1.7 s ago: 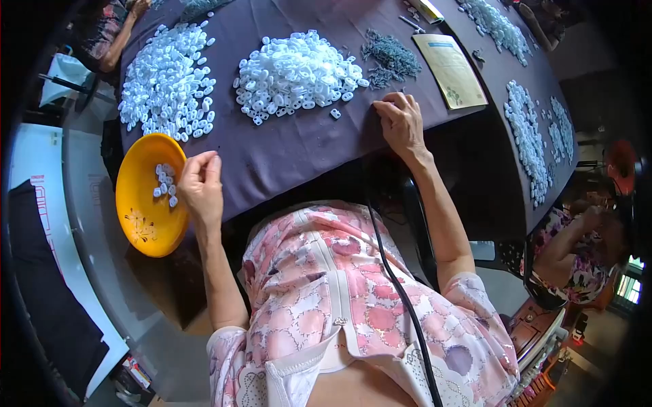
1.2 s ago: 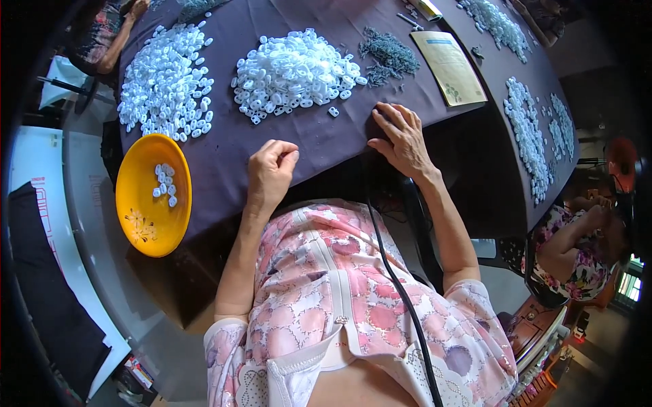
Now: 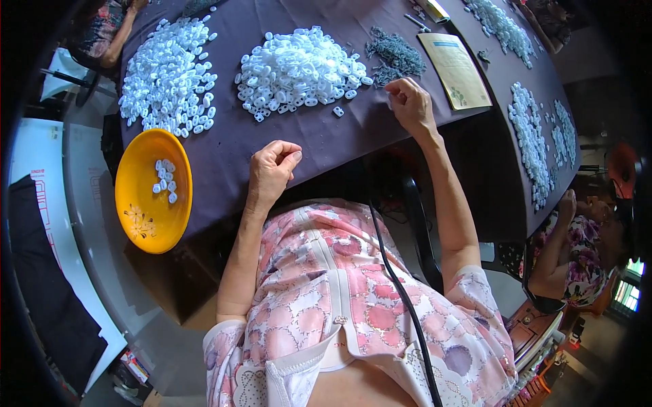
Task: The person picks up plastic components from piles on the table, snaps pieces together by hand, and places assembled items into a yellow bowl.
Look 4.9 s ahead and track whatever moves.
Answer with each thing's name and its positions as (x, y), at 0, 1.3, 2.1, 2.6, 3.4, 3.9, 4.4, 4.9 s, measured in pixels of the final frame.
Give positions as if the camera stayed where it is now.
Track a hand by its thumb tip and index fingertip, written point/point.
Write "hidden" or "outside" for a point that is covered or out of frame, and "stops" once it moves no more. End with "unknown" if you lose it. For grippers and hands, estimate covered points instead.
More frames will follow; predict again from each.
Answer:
white oval plastic shell: (338, 111) hidden (381, 124) hidden hidden (351, 135) (321, 127) (322, 132)
left hand: (299, 152)/(299, 152) (336, 119)/(332, 111) (349, 121)/(350, 126) (347, 119)/(351, 124) (349, 119)/(352, 125) (347, 121)/(350, 128) (315, 136)/(314, 139) (320, 130)/(319, 126)
right hand: (394, 93)/(391, 87) (377, 105)/(377, 92) (357, 125)/(354, 110) (360, 118)/(356, 109) (365, 113)/(360, 106) (354, 128)/(351, 121) (341, 139)/(341, 139) (334, 133)/(334, 133)

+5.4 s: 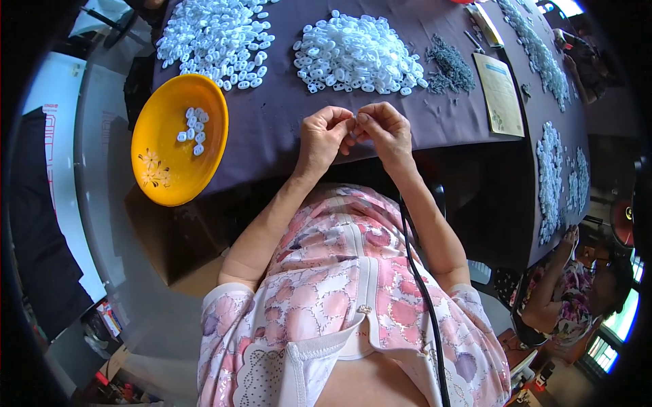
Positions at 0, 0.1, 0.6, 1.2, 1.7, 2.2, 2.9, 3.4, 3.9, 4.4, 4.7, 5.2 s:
right hand: (361, 115)/(359, 115) (361, 116)/(360, 116) (359, 120)/(358, 119) (356, 122)/(355, 123) (353, 123)/(353, 126) (355, 122)/(357, 124) (368, 98)/(371, 88) (369, 88)/(371, 82) (373, 103)/(373, 98) (369, 110)/(367, 104) (364, 114)/(360, 108) (362, 113)/(360, 109)

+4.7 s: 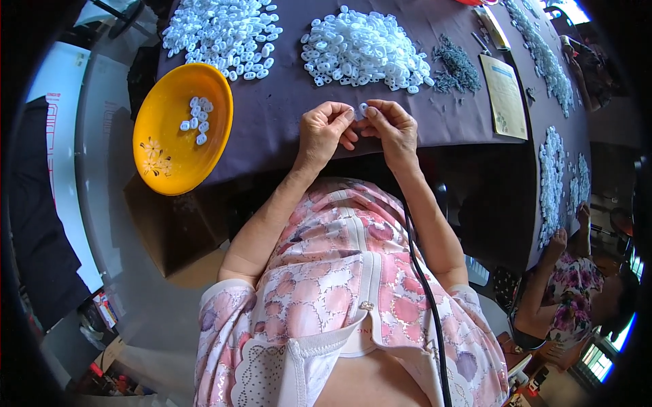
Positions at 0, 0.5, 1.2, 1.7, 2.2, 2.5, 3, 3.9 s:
left hand: (351, 110)/(354, 113) (351, 112)/(354, 115) (352, 112)/(357, 114) (350, 108)/(358, 108) (359, 121)/(362, 114) stops
right hand: (370, 109)/(366, 103) (368, 109)/(365, 104) (362, 112)/(360, 106) (357, 116)/(358, 106) (372, 129)/(369, 120) (371, 129)/(369, 123) (371, 129)/(368, 124) (369, 131)/(363, 123)

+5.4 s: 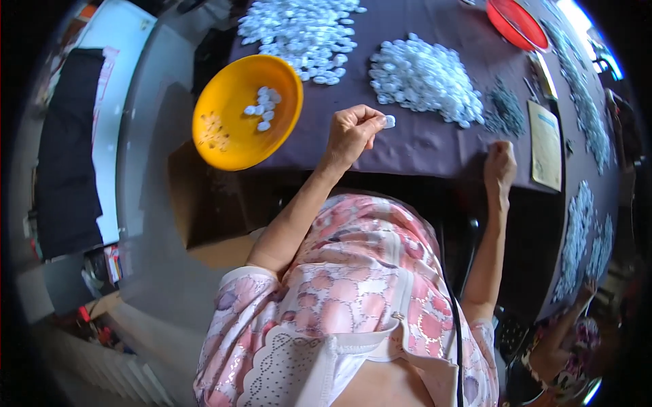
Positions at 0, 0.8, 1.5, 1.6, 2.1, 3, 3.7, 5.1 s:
white oval plastic shell: (389, 121) (396, 124) (403, 128) (406, 129) (408, 142) (405, 147) hidden (407, 147)
left hand: (379, 116)/(380, 121) (367, 108)/(363, 106) (402, 124)/(399, 122) (404, 126)/(400, 124) (404, 145)/(406, 141) (403, 150)/(404, 150) (408, 150)/(410, 147) (407, 147)/(405, 146)
right hand: (497, 144)/(497, 145) (492, 148)/(492, 146) (432, 140)/(433, 137) (429, 139)/(428, 136) (419, 140)/(417, 143) (413, 147)/(409, 141) (415, 149)/(412, 142) (416, 145)/(419, 136)

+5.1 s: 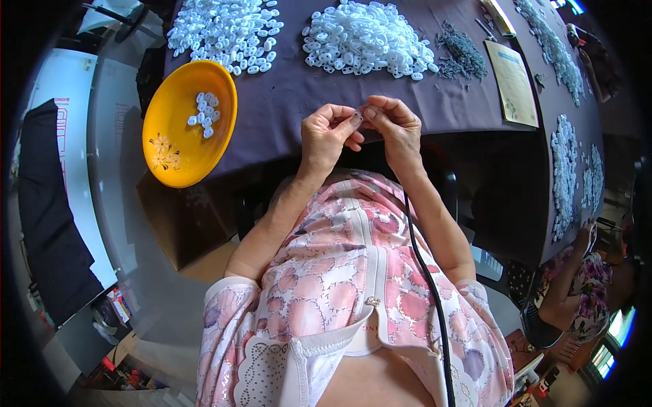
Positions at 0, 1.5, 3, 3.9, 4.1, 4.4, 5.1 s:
white oval plastic shell: (359, 115) (360, 116) (358, 119) (352, 108) (350, 106) stops
small metal spring: (363, 109) (362, 112) (359, 115) (354, 105) (352, 102) stops
left hand: (359, 115)/(357, 114) (357, 114)/(358, 113) (353, 111)/(356, 108) (354, 111)/(360, 115) (356, 113)/(359, 116) (347, 101)/(348, 103) (345, 101)/(349, 103)
right hand: (368, 110)/(369, 101) (369, 112)/(368, 102) (366, 115)/(364, 115) (362, 114)/(359, 113) (364, 116)/(359, 110) (410, 88)/(408, 81) (407, 83)/(418, 80)

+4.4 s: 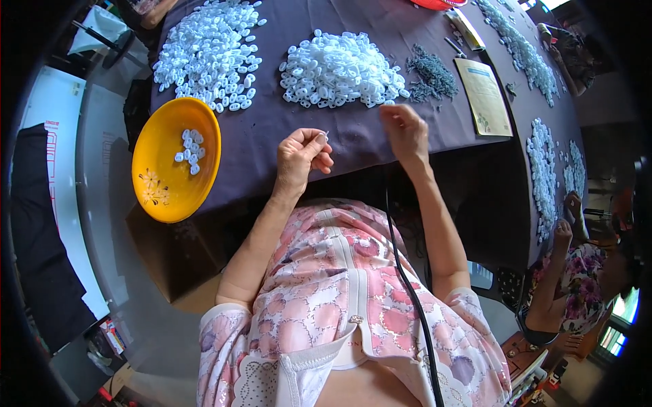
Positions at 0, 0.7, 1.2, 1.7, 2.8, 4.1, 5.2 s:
white oval plastic shell: (325, 136) (326, 138) (326, 138) hidden (329, 139) (330, 140) (337, 143)
white oval plastic shell: hidden hidden (342, 127) (344, 129) (335, 130) (333, 134) (339, 143)
right hand: (383, 117)/(381, 110) (380, 111)/(391, 108) (342, 130)/(340, 119) (347, 130)/(343, 122) (341, 133)/(337, 124) (339, 138)/(335, 129) (353, 148)/(349, 142)

